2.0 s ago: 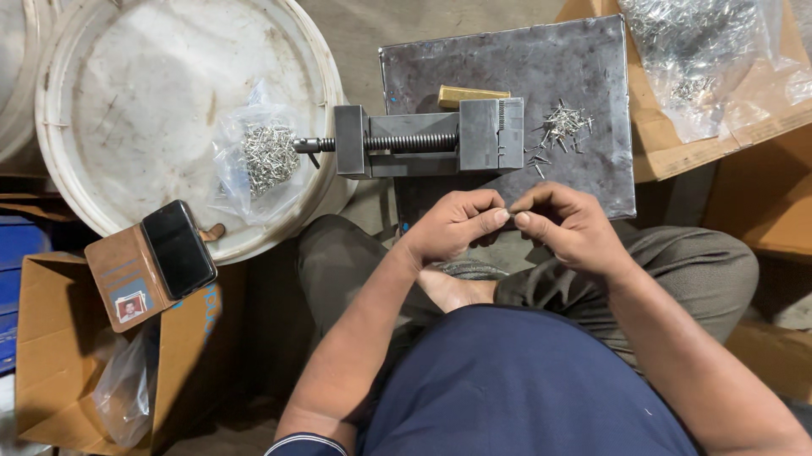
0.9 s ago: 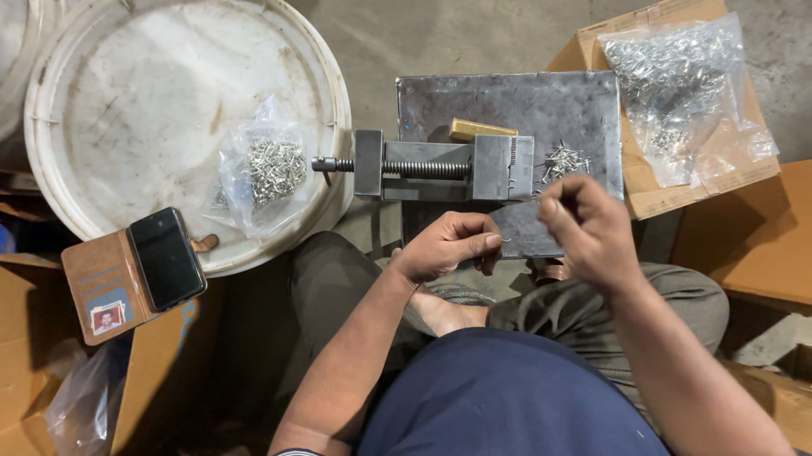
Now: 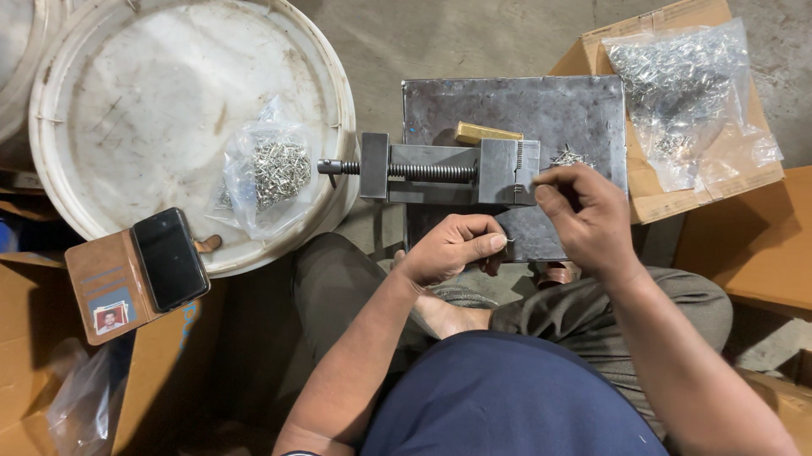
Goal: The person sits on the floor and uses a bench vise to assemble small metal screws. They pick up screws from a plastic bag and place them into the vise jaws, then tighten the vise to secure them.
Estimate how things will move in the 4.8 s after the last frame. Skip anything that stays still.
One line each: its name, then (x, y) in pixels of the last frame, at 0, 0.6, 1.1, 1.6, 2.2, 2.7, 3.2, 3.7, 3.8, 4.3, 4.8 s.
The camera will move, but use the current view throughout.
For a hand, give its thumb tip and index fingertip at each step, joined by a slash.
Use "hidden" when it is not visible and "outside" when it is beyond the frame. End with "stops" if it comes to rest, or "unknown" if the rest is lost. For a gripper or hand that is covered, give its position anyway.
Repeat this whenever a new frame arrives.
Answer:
small silver metal pin: (511, 241) (506, 242) (523, 193) (516, 194) (516, 194) (516, 194) hidden hidden hidden hidden hidden
small silver metal pin: hidden hidden hidden hidden (546, 193) (545, 195) (568, 231) (554, 239) (549, 242) (537, 235) (522, 182)
left hand: (499, 240)/(502, 252) (499, 239)/(503, 252) (503, 240)/(508, 244) (499, 242)/(505, 243) (513, 252)/(513, 254) (518, 253)/(516, 252) (582, 259)/(551, 207) (553, 248)/(549, 244) (545, 251)/(542, 248) (522, 250)/(524, 255) (510, 242)/(510, 251)
right hand: (540, 191)/(540, 183) (511, 251)/(517, 241) (532, 198)/(536, 191) (553, 187)/(558, 175) (551, 211)/(550, 199) (557, 205)/(561, 198) (577, 222)/(572, 220) (565, 240)/(557, 235) (560, 246)/(553, 236) (554, 233)/(549, 232) (534, 185)/(537, 178)

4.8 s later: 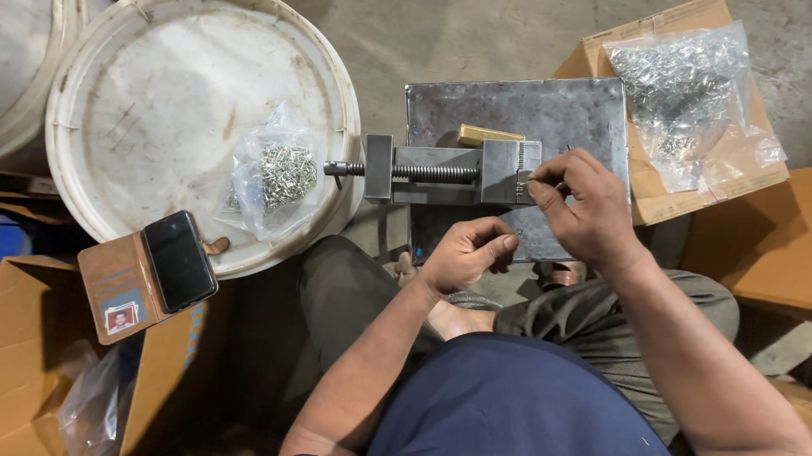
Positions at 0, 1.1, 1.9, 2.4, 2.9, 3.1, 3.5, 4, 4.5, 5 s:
small silver metal pin: hidden (515, 241) (522, 195) (519, 195) hidden hidden hidden hidden hidden hidden
small silver metal pin: hidden hidden hidden hidden (545, 194) (562, 200) (563, 227) (556, 230) (529, 245) (528, 194)
right hand: (535, 185)/(539, 178) (521, 248)/(526, 238) (529, 201)/(531, 192) (560, 187)/(559, 176) (546, 202)/(546, 187) (549, 219)/(549, 206) (572, 237)/(575, 223) (560, 241)/(566, 236) (540, 251)/(538, 245) (541, 200)/(543, 195)

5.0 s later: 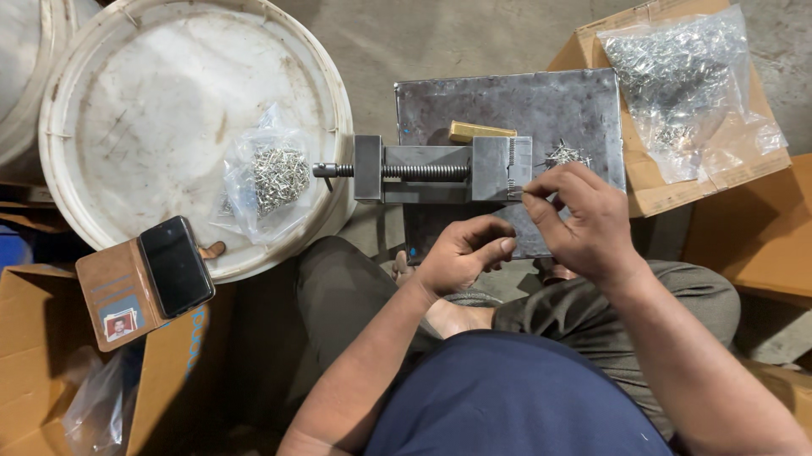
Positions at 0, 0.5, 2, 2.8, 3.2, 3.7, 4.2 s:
small silver metal pin: hidden hidden (528, 239) (512, 193) (510, 192) (509, 193) hidden
right hand: (531, 197)/(533, 191) (530, 196)/(530, 182) (542, 235)/(535, 240) (523, 194)/(526, 188) (518, 194)/(522, 189) (539, 193)/(540, 179) (558, 214)/(560, 205)

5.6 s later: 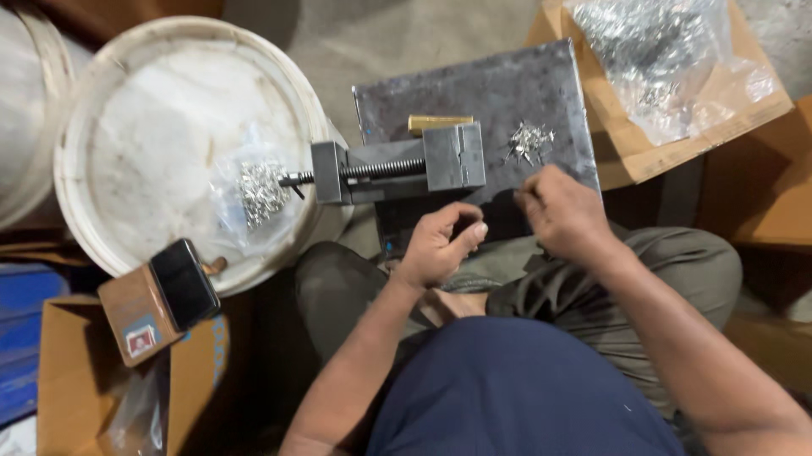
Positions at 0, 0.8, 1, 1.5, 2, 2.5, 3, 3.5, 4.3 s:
small silver metal pin: (520, 193) (485, 214) (479, 212) (457, 177) (456, 172) (455, 167) (447, 171) hidden hidden
right hand: (523, 200)/(533, 194) (496, 218)/(496, 211) (481, 212)/(485, 206) (465, 179)/(468, 172) (461, 173)/(467, 168) (462, 169)/(466, 164) (451, 175)/(454, 167) (550, 156)/(541, 151) (453, 193)/(447, 168)

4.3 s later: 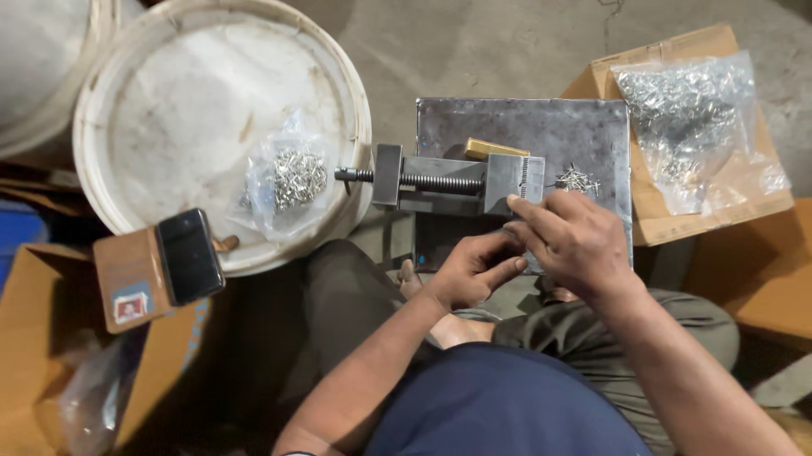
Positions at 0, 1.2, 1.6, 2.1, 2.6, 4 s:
small silver metal pin: hidden (521, 251) (528, 208) (518, 201) hidden hidden
right hand: (512, 225)/(513, 200) (528, 259)/(530, 250) (538, 217)/(540, 209) (527, 206)/(526, 199) (600, 199)/(604, 187) (575, 237)/(585, 232)

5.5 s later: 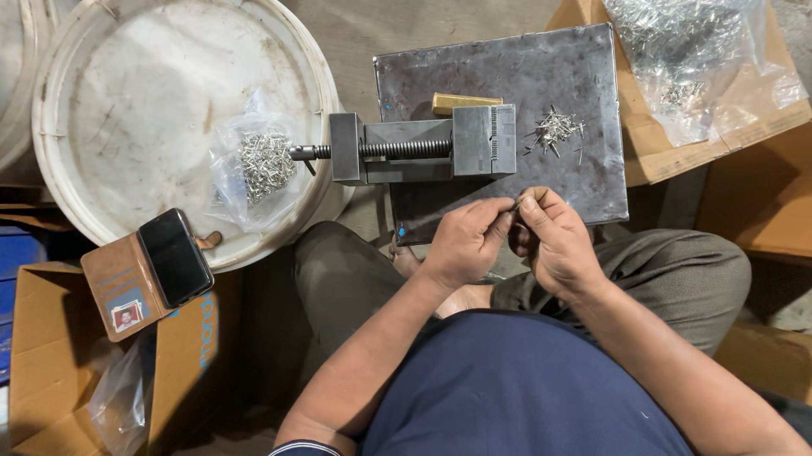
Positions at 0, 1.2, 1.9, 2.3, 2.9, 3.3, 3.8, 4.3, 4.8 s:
small silver metal pin: (516, 205) (490, 156) hidden hidden hidden hidden hidden hidden hidden
small silver metal pin: hidden hidden (582, 151) (574, 155) (508, 212) (494, 159) (489, 157) hidden hidden
left hand: (512, 217)/(512, 203) (503, 220)/(504, 205) (499, 223)/(494, 213) (505, 222)/(500, 210) (506, 222)/(510, 223) (507, 228)/(507, 210) (505, 228)/(506, 211) (497, 227)/(494, 213) (507, 228)/(501, 217)
right hand: (531, 201)/(524, 204) (495, 166)/(496, 156) (587, 159)/(593, 145) (571, 158)/(583, 153) (518, 218)/(521, 208) (504, 162)/(508, 154) (505, 159)/(504, 148) (533, 167)/(531, 142) (579, 203)/(566, 184)

